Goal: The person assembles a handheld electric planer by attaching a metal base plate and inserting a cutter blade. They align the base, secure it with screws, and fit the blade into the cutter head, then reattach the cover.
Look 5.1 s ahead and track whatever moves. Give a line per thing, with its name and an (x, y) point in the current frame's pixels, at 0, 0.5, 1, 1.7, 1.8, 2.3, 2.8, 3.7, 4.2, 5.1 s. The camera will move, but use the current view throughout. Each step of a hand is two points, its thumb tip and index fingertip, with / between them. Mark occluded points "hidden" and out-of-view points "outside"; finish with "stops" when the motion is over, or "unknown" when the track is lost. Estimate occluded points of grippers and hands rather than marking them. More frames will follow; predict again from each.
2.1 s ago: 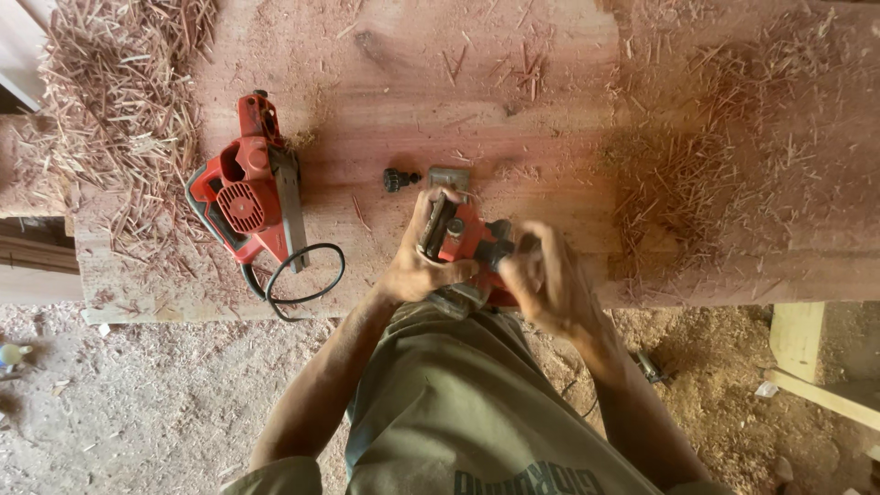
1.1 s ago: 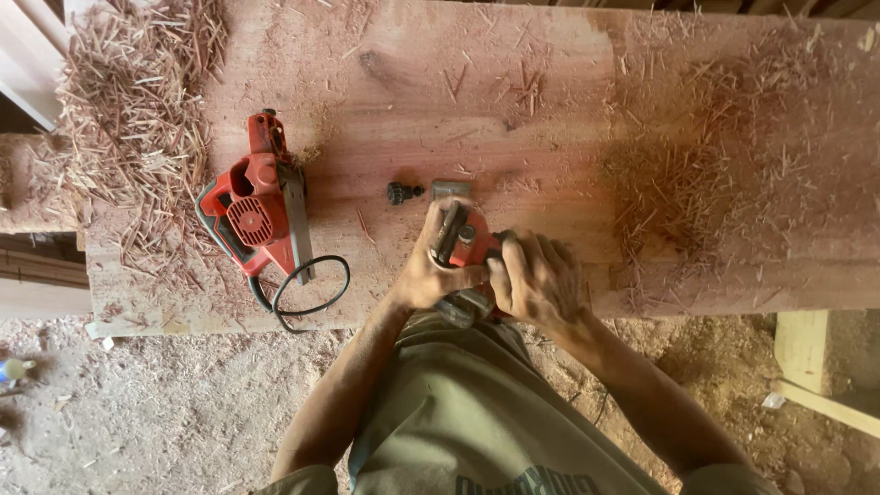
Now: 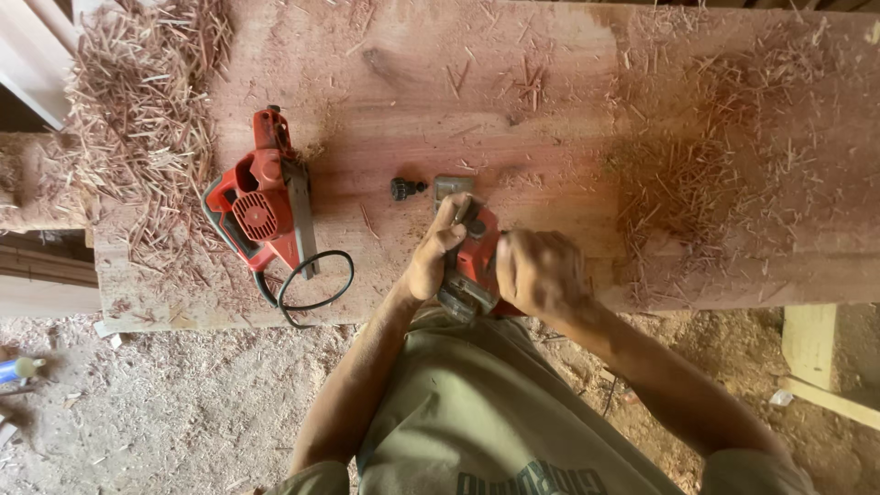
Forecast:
red electric planer with metal base plate and black knob: (473, 261) (497, 267) (507, 269) (506, 268) (508, 271) (507, 273) (507, 271) (507, 281) (508, 276) (523, 274)
left hand: (458, 233)/(478, 201) (492, 247)/(503, 206) (510, 256)/(520, 216) (477, 214)/(525, 212) (480, 213)/(530, 215) (482, 219)/(525, 219) (484, 223)/(523, 216) (484, 238)/(524, 231) (528, 267)/(524, 234) (539, 276)/(537, 243)
right hand: (500, 237)/(509, 244) (534, 228)/(522, 258) (548, 253)/(555, 245) (540, 262)/(540, 261) (543, 242)/(527, 263) (529, 251)/(536, 241) (526, 265)/(532, 255) (529, 268)/(528, 277) (534, 257)/(523, 280) (545, 281)/(544, 294)

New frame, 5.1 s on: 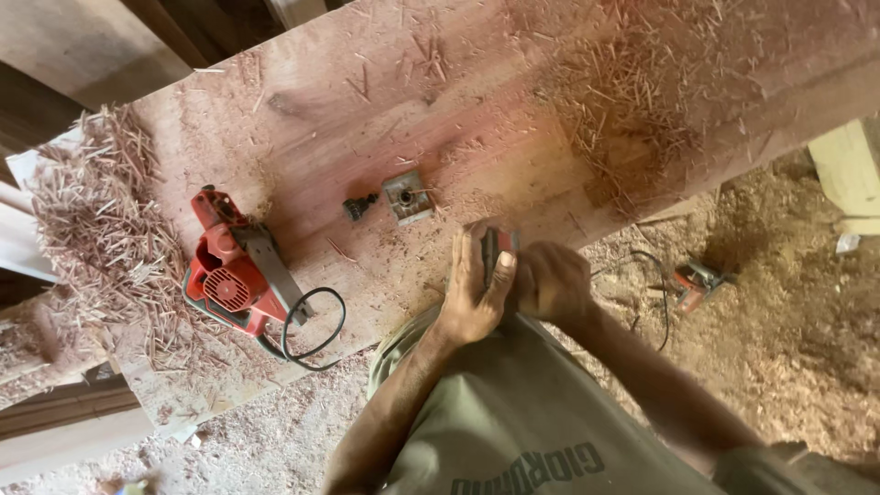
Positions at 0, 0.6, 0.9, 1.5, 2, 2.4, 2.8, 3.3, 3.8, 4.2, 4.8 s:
red electric planer with metal base plate and black knob: (498, 261) (496, 269) (504, 283) (485, 297) (488, 305) (480, 301) (475, 299) (504, 294) (530, 269) (529, 265) (524, 265)
left hand: (510, 260)/(497, 228) (508, 256)/(498, 228) (495, 244)/(511, 234) (473, 322)/(434, 308) (479, 328)/(448, 317) (476, 327)/(440, 314) (472, 325)/(437, 312) (517, 332)/(465, 280) (555, 276)/(547, 234) (553, 263)/(546, 226) (552, 264)/(538, 224)
right hand: (523, 258)/(529, 268) (513, 256)/(517, 254) (519, 274)/(498, 272) (501, 363)/(495, 347) (507, 363)/(496, 347) (498, 360)/(491, 352) (495, 356)/(489, 345) (539, 319)/(543, 308) (557, 267)/(566, 275) (561, 269)/(562, 269) (553, 250)/(550, 266)

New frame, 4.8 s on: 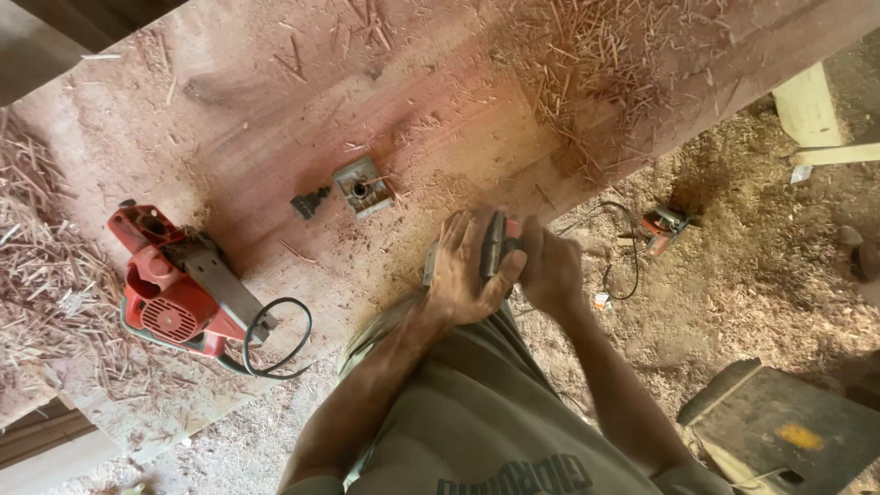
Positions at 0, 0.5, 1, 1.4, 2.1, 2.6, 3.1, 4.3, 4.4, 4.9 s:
red electric planer with metal base plate and black knob: (490, 250) (490, 248) (498, 255) (491, 259) (433, 306) (444, 306) (440, 304) (434, 308) (432, 308) (421, 301)
left hand: (520, 256)/(503, 209) (509, 258)/(489, 209) (525, 275)/(503, 222) (505, 275)/(483, 215) (370, 314)/(374, 282) (392, 317)/(393, 311) (388, 313)/(390, 308) (402, 317)/(403, 309) (400, 317)/(407, 317) (398, 313)/(407, 317)
right hand: (521, 227)/(519, 243) (522, 228)/(523, 250) (524, 245)/(525, 255) (536, 239)/(513, 267) (451, 369)/(451, 344) (463, 376)/(455, 349) (458, 373)/(455, 345) (479, 284)/(475, 295) (473, 283)/(475, 305) (470, 279)/(443, 278)

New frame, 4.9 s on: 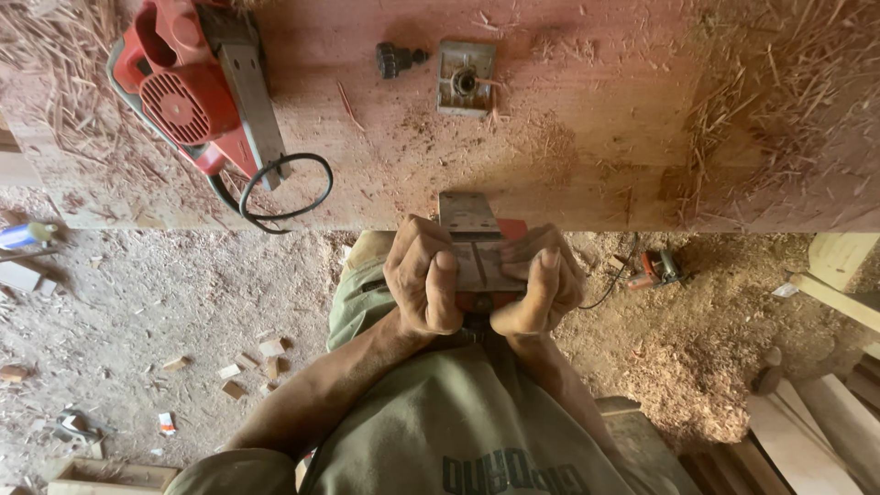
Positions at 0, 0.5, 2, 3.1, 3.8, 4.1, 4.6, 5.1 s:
left hand: (445, 254)/(449, 262) (436, 238)/(439, 243) (410, 236)/(413, 236) stops
right hand: (542, 263)/(520, 249) (566, 258)/(540, 264) (556, 241)/(544, 256) (564, 235)/(545, 245) (575, 223)/(555, 239) (580, 218)/(563, 237) stops

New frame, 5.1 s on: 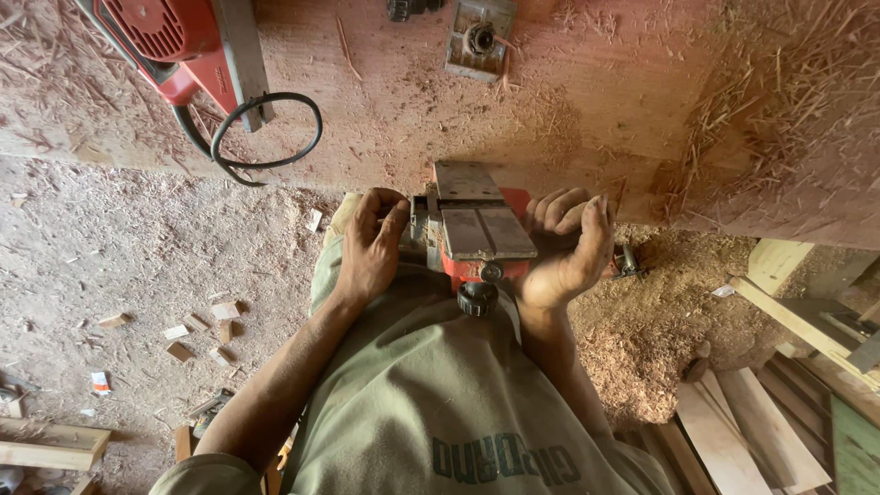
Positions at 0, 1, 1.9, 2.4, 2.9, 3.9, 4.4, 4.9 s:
red electric planer with metal base plate and black knob: (478, 226) (479, 224) (478, 229) (475, 237) (480, 236) (516, 238) (563, 247) (558, 242)
left hand: (402, 204)/(403, 207) (425, 260)/(416, 220) (445, 264)/(441, 224) (450, 243)/(442, 225) (444, 245)/(444, 212) (495, 283)/(465, 187) (551, 305)/(508, 214) (542, 305)/(506, 212)
right hand: (594, 209)/(570, 227) (565, 241)/(575, 239) (565, 205)/(532, 221) (550, 230)/(573, 206) (570, 213)/(557, 193) (552, 315)/(573, 305) (608, 309)/(604, 298) (607, 286)/(580, 277)

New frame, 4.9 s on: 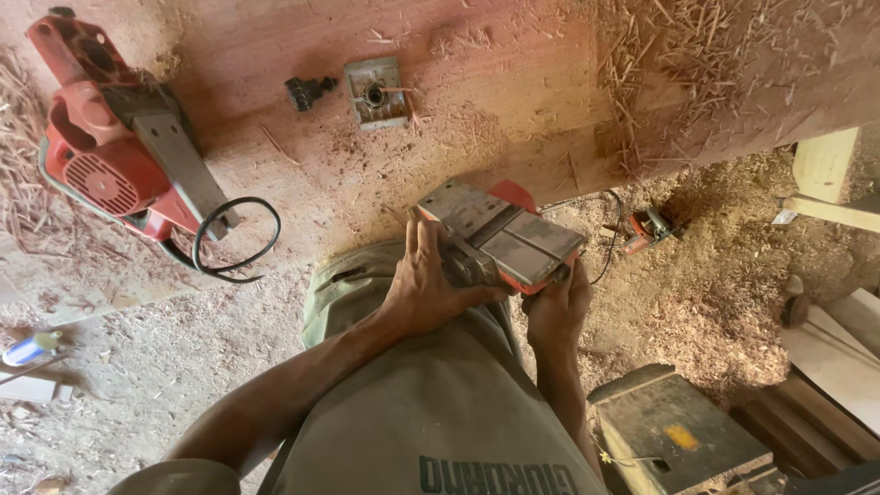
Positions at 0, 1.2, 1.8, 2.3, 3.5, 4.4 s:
red electric planer with metal base plate and black knob: (500, 238) (451, 239) (451, 238) (452, 238) (445, 242) (491, 252)
left hand: (498, 299)/(441, 229) (413, 279)/(390, 218) (413, 279)/(389, 215) (415, 276)/(392, 216) (416, 261)/(409, 220) (471, 311)/(435, 244)
right hand: (567, 261)/(543, 262) (451, 304)/(461, 271) (452, 305)/(463, 275) (453, 303)/(463, 274) (502, 228)/(502, 255) (595, 266)/(593, 286)

